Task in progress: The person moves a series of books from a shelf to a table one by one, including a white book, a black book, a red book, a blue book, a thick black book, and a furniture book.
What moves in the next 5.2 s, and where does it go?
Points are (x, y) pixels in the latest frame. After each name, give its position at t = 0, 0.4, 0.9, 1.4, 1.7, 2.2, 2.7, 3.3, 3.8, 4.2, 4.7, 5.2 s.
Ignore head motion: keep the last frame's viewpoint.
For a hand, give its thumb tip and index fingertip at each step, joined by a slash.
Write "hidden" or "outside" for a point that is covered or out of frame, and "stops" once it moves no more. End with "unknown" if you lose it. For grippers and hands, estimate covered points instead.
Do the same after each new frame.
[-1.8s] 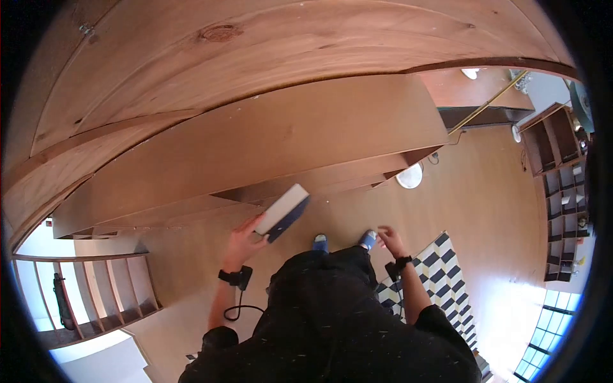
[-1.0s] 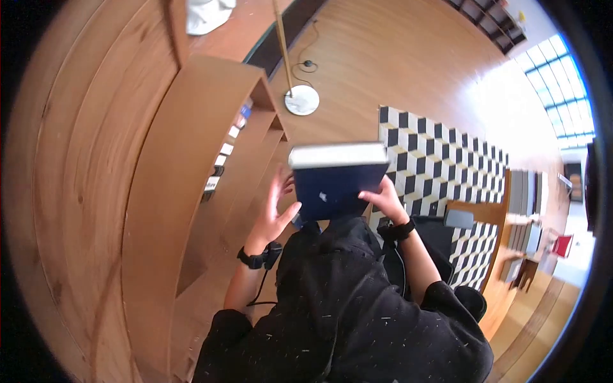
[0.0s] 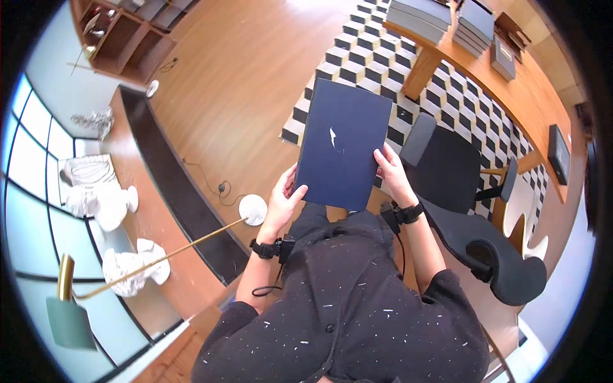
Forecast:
navy blue book with white mark: (343, 145) (332, 107) (352, 77) (397, 38) (408, 26) outside outside outside outside outside outside hidden
left hand: (307, 185)/(298, 163) (287, 136)/(286, 115) (313, 95)/(313, 82) (365, 41)/(361, 32) (375, 20)/(374, 16) outside outside outside (350, 15)/(345, 18) (300, 97)/(294, 103) (321, 163)/(324, 166) (317, 178)/(319, 178)
right hand: (376, 149)/(371, 140) (360, 121)/(366, 110) (378, 85)/(382, 80) (420, 49)/(424, 52) (428, 36)/(435, 43) (449, 3)/(448, 9) (449, 4)/(452, 13) (448, 13)/(453, 22) (446, 51)/(447, 60) (434, 92)/(433, 95) (382, 63)/(383, 68) (335, 69)/(339, 72)

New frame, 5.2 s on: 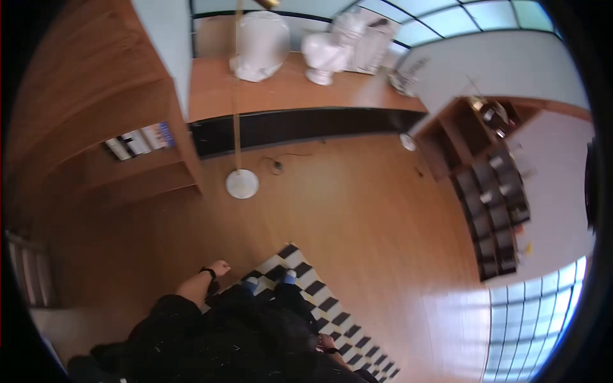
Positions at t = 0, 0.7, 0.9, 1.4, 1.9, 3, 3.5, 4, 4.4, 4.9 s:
thick black book with gold-lettered spine: (108, 151) (108, 151) (108, 151) (108, 151) (108, 151) hidden hidden hidden (90, 165) (96, 170)
left hand: (228, 271)/(227, 272) (216, 277)/(213, 277) (210, 288)/(207, 289) (175, 279)/(176, 280) (163, 278)/(164, 279) (106, 160)/(102, 156) (115, 150)/(116, 148) (110, 154)/(109, 152) (87, 174)/(84, 163) (81, 172)/(85, 155)
right hand: (319, 333)/(314, 335) (329, 268)/(327, 270) (317, 256)/(315, 258) (278, 246)/(278, 249) (235, 227)/(237, 231) (198, 234)/(198, 238) (173, 243)/(174, 246) (172, 259)/(172, 261) (166, 219)/(169, 221) (112, 188)/(117, 175)

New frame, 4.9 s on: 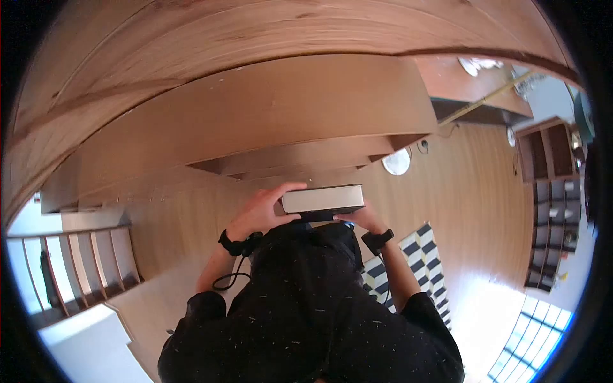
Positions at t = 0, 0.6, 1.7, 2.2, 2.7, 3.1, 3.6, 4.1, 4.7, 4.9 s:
thick black book with gold-lettered spine: (324, 203) (412, 300) (443, 370) (467, 362) (462, 374) outside outside outside outside outside
left hand: (297, 216)/(303, 185) (367, 299)/(386, 265) (456, 355)/(465, 349) (482, 343)/(485, 343) (474, 362)/(477, 360) outside outside outside outside outside
right hand: (336, 217)/(340, 195) (427, 313)/(422, 301) (427, 377)/(427, 369) (453, 372)/(446, 367) outside/(445, 378) outside outside outside outside outside

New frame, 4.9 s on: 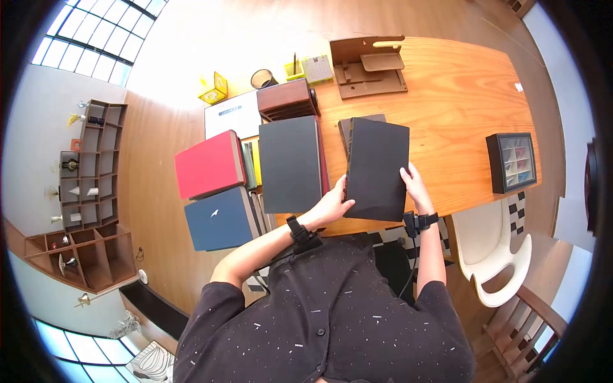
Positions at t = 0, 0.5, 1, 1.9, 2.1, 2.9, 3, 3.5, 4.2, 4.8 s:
thick black book with gold-lettered spine: (376, 169) (370, 151) (368, 152) hidden hidden hidden hidden hidden hidden hidden
left hand: (353, 200)/(345, 174) (363, 179)/(351, 162) (353, 211)/(355, 198) (242, 299)/(241, 297) (270, 321)/(274, 322) (255, 340)/(259, 338) (259, 343)/(263, 341) (295, 336)/(298, 332) (310, 350)/(313, 347) (315, 361)/(317, 357)
right hand: (401, 168)/(399, 159) (394, 151)/(394, 139) (384, 165)/(381, 162) (245, 281)/(249, 274) (221, 292)/(224, 285) (211, 251)/(215, 249) (210, 253)/(214, 250) (212, 315)/(215, 312) (231, 319)/(233, 314) (260, 350)/(261, 347)

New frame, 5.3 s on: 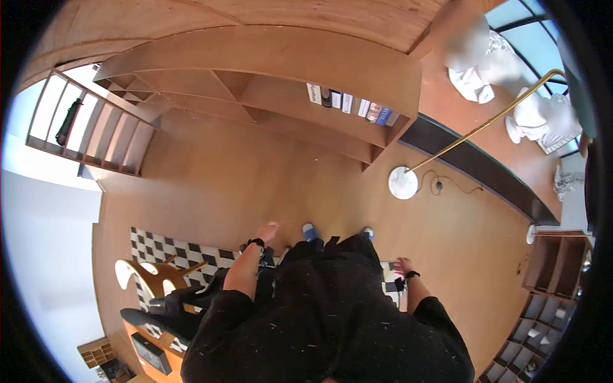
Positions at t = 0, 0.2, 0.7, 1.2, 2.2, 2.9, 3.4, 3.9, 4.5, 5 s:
white Furniture book: (314, 94) (314, 94) (314, 94) (314, 94) hidden hidden (277, 101) (270, 115) (272, 197) (353, 326)
left hand: (278, 227)/(277, 231) (272, 232)/(273, 238) (266, 206)/(266, 207) (295, 138)/(287, 120) (314, 92)/(311, 90) (306, 87)/(305, 85) (265, 103)/(259, 95) (244, 120)/(245, 105) (230, 157)/(282, 124) (323, 298)/(353, 288)
right hand: (398, 256)/(396, 257) (387, 242)/(385, 243) (375, 213)/(373, 215) (377, 244)/(375, 246) (338, 242)/(338, 243) (327, 246)/(324, 247) (329, 238)/(326, 240) (299, 154)/(316, 140) (260, 239)/(289, 242) (331, 347)/(338, 331)

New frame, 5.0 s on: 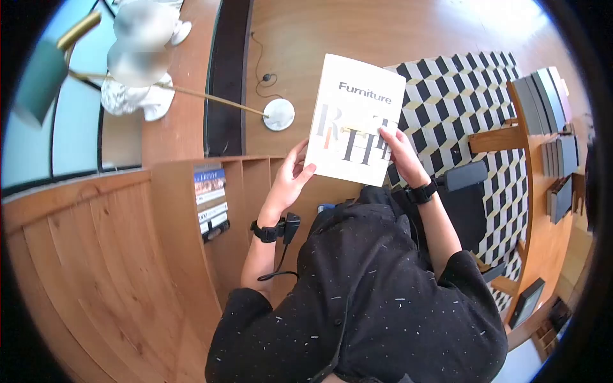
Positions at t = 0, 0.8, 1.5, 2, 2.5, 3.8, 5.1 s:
white Furniture book: (355, 120) (433, 83) (436, 99) (441, 101) (482, 129) (484, 138) (524, 190)
left hand: (317, 165)/(309, 142) (389, 68)/(390, 74) (400, 76)/(402, 79) (409, 77)/(416, 78) (464, 88)/(472, 94) (458, 110)/(467, 110) (502, 175)/(513, 170)
right hand: (386, 129)/(378, 128) (448, 102)/(443, 105) (445, 119)/(438, 123) (442, 121)/(443, 124) (473, 144)/(474, 149) (474, 155)/(479, 156) (513, 214)/(519, 217)

